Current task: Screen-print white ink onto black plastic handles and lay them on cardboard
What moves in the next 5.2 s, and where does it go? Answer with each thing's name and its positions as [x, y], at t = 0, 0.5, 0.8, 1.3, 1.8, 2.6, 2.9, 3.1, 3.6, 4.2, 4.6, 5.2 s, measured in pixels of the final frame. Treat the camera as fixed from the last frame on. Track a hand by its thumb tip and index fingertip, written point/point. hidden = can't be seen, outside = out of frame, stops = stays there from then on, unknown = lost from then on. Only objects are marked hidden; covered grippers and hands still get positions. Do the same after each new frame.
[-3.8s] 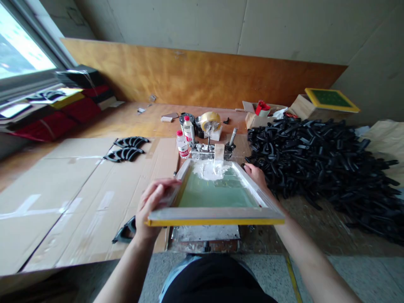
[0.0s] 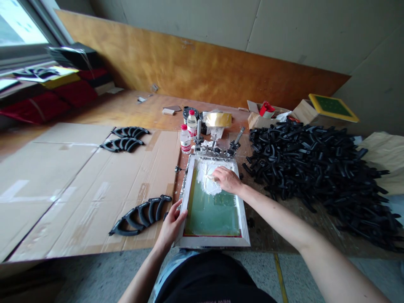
screen-printing frame with green mesh: [213, 200] [216, 200] [225, 168] [229, 152] stops
small ink-covered squeegee: [212, 176] [216, 155] [217, 144] stops
black plastic handle: hidden hidden [220, 184] [195, 207] [114, 247] [103, 237] [101, 236] [101, 234] [98, 225] [95, 224] [90, 213] [89, 162]
nested row of black plastic handles: [138, 216] [138, 216] [138, 216] [138, 216] [138, 216] [138, 216] [129, 217] [130, 215] [128, 208] [126, 209] [120, 200] [112, 159]
black plastic handle: hidden hidden hidden hidden [263, 206] [211, 183] stops
left hand: [187, 210]/[183, 201] [179, 202]/[180, 193] [170, 159]/[184, 156] [195, 206]/[199, 212] [112, 241]/[128, 248] [127, 236]/[120, 234] [140, 226]/[134, 221] [145, 220]/[138, 219] [136, 215]/[133, 215] [136, 214]/[131, 216] [125, 207]/[126, 209] [114, 162]/[115, 161]
right hand: [217, 182]/[215, 184] [220, 157]/[220, 145] [240, 165]/[239, 163] [209, 209]/[208, 206] [261, 200]/[264, 201] [213, 187]/[209, 184] [167, 209]/[164, 206] [154, 215]/[154, 210] [147, 211]/[156, 211] [143, 214]/[151, 215] [134, 210]/[136, 213] [116, 167]/[119, 167]

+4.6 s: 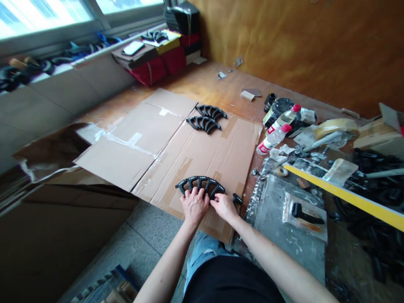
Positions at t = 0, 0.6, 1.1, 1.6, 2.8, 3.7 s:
screen-printing frame with green mesh: [347, 194] [347, 194] [347, 194] [347, 194] [299, 235] [313, 244]
small ink-covered squeegee: [340, 173] [340, 173] [340, 173] [340, 173] [335, 202] [372, 242]
black plastic handle: [181, 186] [180, 135] [182, 139] stops
nested row of black plastic handles: [202, 184] [195, 136] [197, 140] stops
black plastic handle: [237, 200] [237, 200] [237, 200] [236, 197] [270, 219] [270, 219]
left hand: [206, 194]/[204, 194] [198, 141]/[197, 140] [217, 193]/[212, 192] [233, 206]/[225, 207] [282, 225]/[267, 205] [288, 228]/[270, 208]
right hand: [212, 200]/[212, 203] [199, 148]/[200, 147] [263, 200]/[256, 194] [301, 225]/[301, 210] [320, 198]/[321, 195] [322, 223]/[320, 218]

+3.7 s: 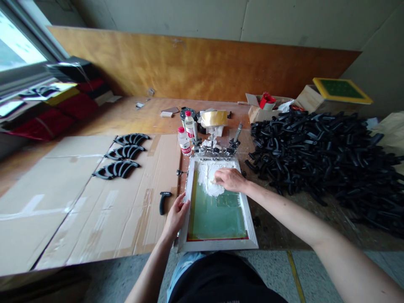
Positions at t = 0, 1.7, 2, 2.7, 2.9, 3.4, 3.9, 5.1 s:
screen-printing frame with green mesh: [217, 202] [219, 164] [219, 164] [219, 203] [217, 202] [216, 201] [218, 203] [227, 161]
small ink-covered squeegee: [215, 178] [221, 152] [221, 152] [221, 152] [218, 162] [218, 182] [215, 157] [215, 145]
black plastic handle: hidden [256, 191] [219, 185] hidden hidden hidden hidden hidden
right hand: [215, 184]/[214, 181] [260, 192]/[259, 191] [223, 182]/[225, 184] [243, 166]/[242, 160] [222, 163]/[222, 151] [220, 186]/[219, 188] [219, 158]/[215, 146] [249, 186]/[248, 185]

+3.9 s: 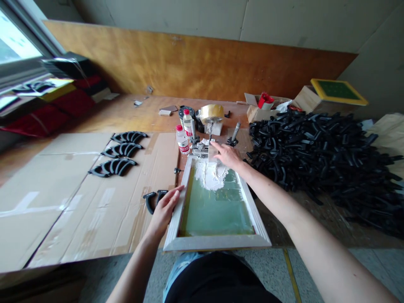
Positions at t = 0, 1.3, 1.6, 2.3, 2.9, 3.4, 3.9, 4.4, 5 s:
screen-printing frame with green mesh: [215, 200] [225, 158] [225, 158] [213, 200] [214, 200] [217, 195] [219, 161] stops
small ink-covered squeegee: [213, 154] [214, 143] [214, 143] [212, 158] [212, 180] [213, 146] stops
black plastic handle: hidden [249, 185] [213, 183] hidden hidden hidden [202, 195] [173, 203] [134, 215]
right hand: [216, 156]/[213, 144] [246, 184]/[246, 184] [219, 186]/[214, 184] [218, 162]/[217, 152] [217, 181]/[214, 184] [231, 149]/[230, 139] [207, 202]/[208, 198] [247, 164]/[248, 159] [208, 179]/[215, 185]

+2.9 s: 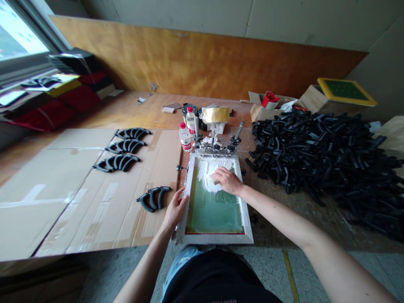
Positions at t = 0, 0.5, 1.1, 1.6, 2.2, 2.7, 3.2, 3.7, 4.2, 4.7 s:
screen-printing frame with green mesh: [215, 198] [219, 193] [223, 159] [223, 159] [223, 159] [225, 161] [216, 198] [215, 198] [218, 198] [225, 157]
small ink-covered squeegee: [215, 178] [217, 144] [217, 144] [217, 144] [217, 144] [217, 144] [215, 156] [216, 177] [216, 152] [218, 143]
black plastic handle: hidden hidden [204, 192] [175, 200] [137, 209] stops
left hand: [188, 195]/[186, 189] [174, 178]/[185, 177] [203, 193]/[209, 197] unknown
right hand: [219, 180]/[216, 182] [234, 147]/[233, 138] [209, 199]/[210, 196] [250, 163]/[250, 159] [210, 177]/[217, 184] [209, 188]/[209, 177] [217, 161]/[216, 151] [219, 181]/[219, 183] [219, 153]/[217, 140] [222, 184]/[221, 180]

